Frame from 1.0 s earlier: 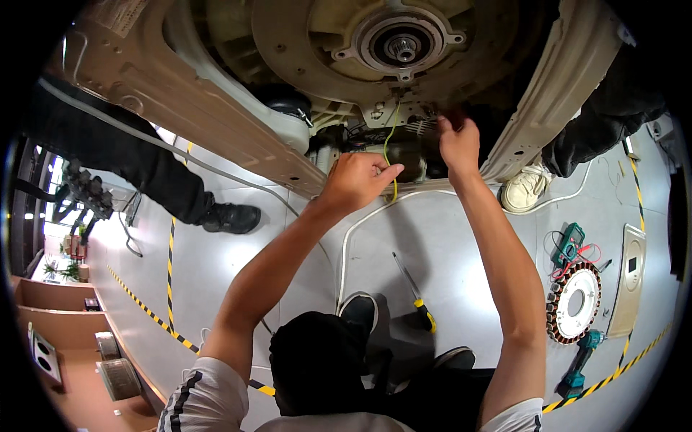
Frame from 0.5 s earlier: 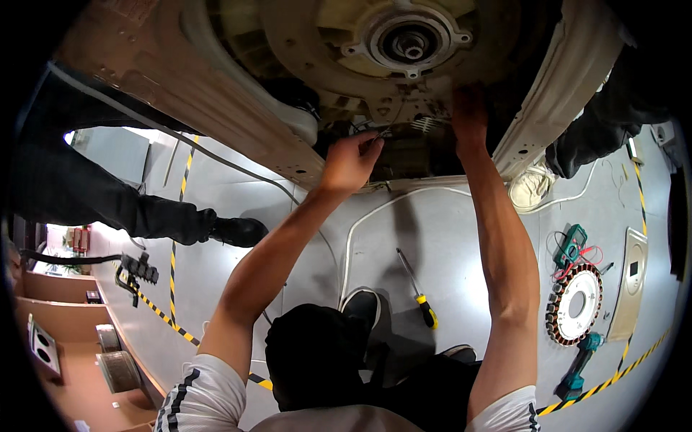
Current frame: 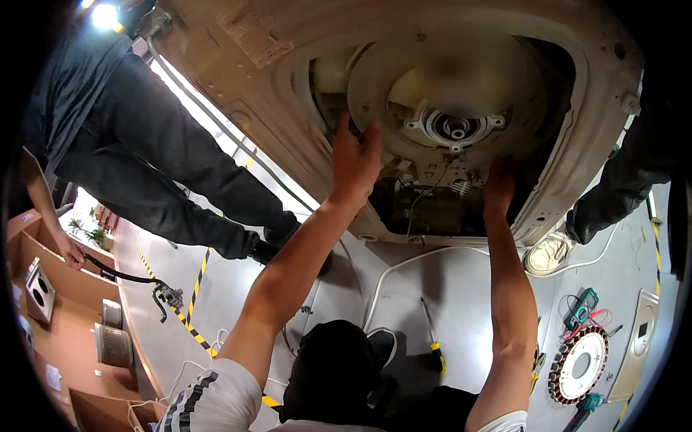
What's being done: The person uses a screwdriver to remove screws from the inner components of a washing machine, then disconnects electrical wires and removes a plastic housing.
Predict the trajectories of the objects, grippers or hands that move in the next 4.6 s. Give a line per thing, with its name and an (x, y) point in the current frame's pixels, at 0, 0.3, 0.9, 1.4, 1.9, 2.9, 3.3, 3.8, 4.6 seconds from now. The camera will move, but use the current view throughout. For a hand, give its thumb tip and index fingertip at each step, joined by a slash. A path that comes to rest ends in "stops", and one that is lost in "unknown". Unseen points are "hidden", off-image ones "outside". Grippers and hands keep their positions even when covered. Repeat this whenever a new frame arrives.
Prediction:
left hand: (377, 123)/(365, 112) (372, 123)/(357, 114) (378, 142)/(358, 123) (392, 128)/(375, 119) (400, 147)/(388, 141) (421, 172)/(415, 172) (422, 173)/(417, 172) (424, 176)/(414, 168) (419, 171)/(416, 169)
right hand: (497, 162)/(505, 154) (481, 169)/(489, 163) (486, 162)/(485, 157) (490, 162)/(491, 163) (485, 164)/(488, 162) (487, 164)/(489, 161) (487, 163)/(489, 165) (483, 162)/(489, 170) (488, 166)/(493, 164)

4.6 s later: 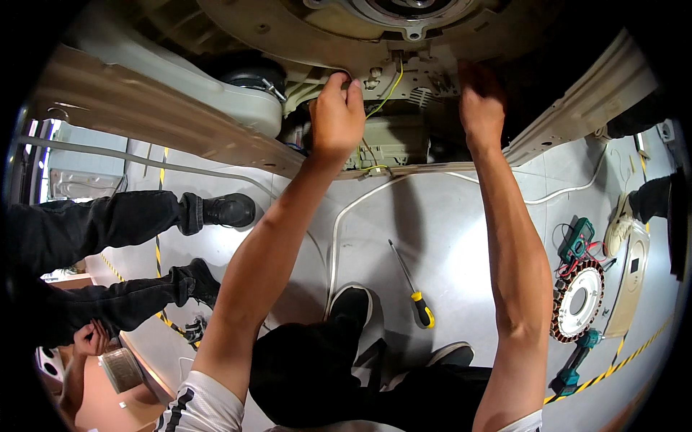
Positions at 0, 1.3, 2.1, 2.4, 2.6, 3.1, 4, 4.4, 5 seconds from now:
beige ring-shaped housing plate: (384, 52) (376, 49) (387, 76) (382, 80) (380, 87) (388, 110) (382, 161) (366, 185) (381, 232)
left hand: (356, 82)/(352, 80) (350, 78)/(349, 81) (365, 98)/(356, 112) (363, 107)/(356, 115) (361, 112)/(356, 113) (373, 130)/(368, 127) (380, 186)/(352, 198) (372, 203)/(351, 212) (384, 240)/(381, 234)
right hand: (461, 68)/(466, 65) (456, 66)/(461, 62) (453, 82)/(468, 74) (448, 76)/(457, 67) (449, 83)/(454, 75) (470, 101)/(467, 113) (471, 129)/(465, 128) (458, 153)/(454, 147) (452, 226)/(454, 215)

